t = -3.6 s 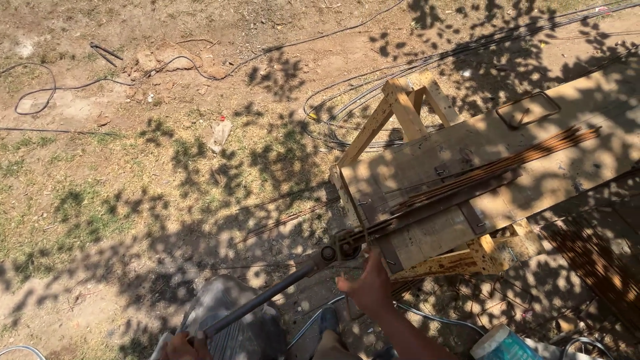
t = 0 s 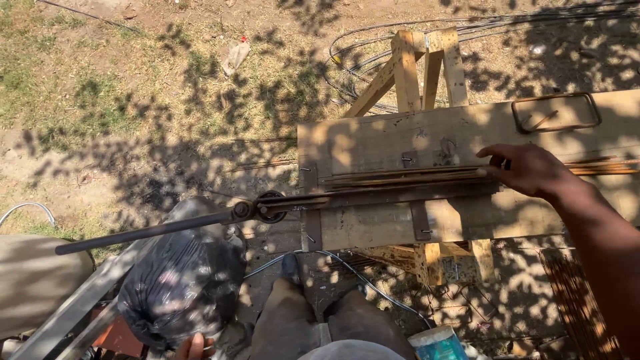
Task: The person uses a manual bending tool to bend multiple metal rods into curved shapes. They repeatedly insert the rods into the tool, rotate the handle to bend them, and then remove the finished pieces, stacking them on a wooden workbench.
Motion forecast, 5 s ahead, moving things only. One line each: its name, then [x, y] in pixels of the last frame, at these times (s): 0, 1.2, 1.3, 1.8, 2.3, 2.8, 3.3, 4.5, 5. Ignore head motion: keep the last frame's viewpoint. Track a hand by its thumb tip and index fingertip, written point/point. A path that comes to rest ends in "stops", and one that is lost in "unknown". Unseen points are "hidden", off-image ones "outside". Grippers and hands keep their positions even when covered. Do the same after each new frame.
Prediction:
metal bending tool lever handle: [150, 232] [198, 111] [197, 109] [193, 113] [198, 110] [185, 128] [178, 136] [172, 139] [177, 141]
small bunch of rusty metal rods: [410, 180] [379, 197] [377, 211] [389, 204] [385, 204] [392, 200] [389, 203] [379, 192] [382, 204]
left hand: [198, 334]/[209, 339] [245, 176]/[253, 175] [243, 177]/[251, 176] [229, 190]/[235, 198] [256, 204]/[245, 184] [259, 202]/[244, 175] [261, 203]/[244, 180] [258, 202]/[241, 186] [237, 211]/[234, 207]
right hand: [481, 172]/[478, 156] [367, 198]/[366, 193] [364, 211]/[368, 204] [434, 210]/[442, 213] [429, 208]/[442, 213] [436, 203]/[448, 208] [436, 209]/[450, 212] [427, 186]/[438, 188] [413, 193]/[422, 177]

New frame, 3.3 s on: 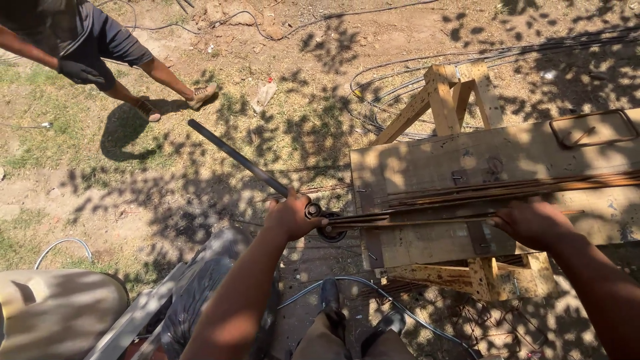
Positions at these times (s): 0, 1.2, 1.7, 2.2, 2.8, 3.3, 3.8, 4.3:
metal bending tool lever handle: [246, 164] [238, 165] [240, 166] [241, 159] [234, 160] [224, 161] [215, 178] [208, 167]
small bunch of rusty metal rods: [440, 219] [431, 209] [434, 220] [425, 214] [427, 213] [425, 211] [421, 207] [417, 203]
left hand: [331, 220]/[306, 201] [326, 220]/[305, 207] [299, 231]/[295, 228] [306, 226]/[302, 229] [310, 228]/[305, 234] [305, 230]/[305, 228] [229, 165]/[226, 166] [206, 174]/[192, 198]
right hand: [490, 223]/[502, 225] [481, 199]/[490, 202] [464, 209]/[471, 192] [444, 212]/[438, 209] [445, 212]/[444, 210] [365, 222]/[363, 213] stops

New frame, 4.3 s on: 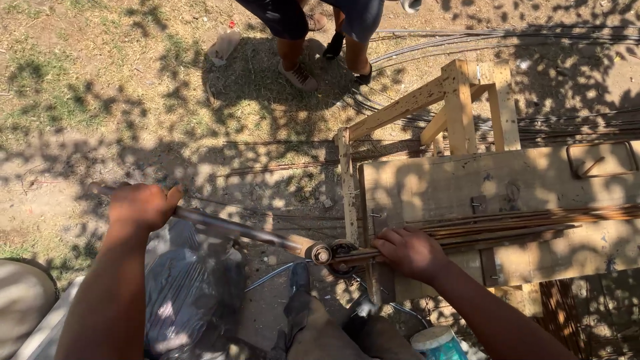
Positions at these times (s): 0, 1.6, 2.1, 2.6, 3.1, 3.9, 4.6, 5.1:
metal bending tool lever handle: [205, 220] [228, 355] [386, 147] stops
small bunch of rusty metal rods: [445, 243] hidden hidden hidden [335, 283] [325, 266] [318, 274] [317, 265]
left hand: [180, 193]/[159, 223] [205, 344]/[174, 355] unknown

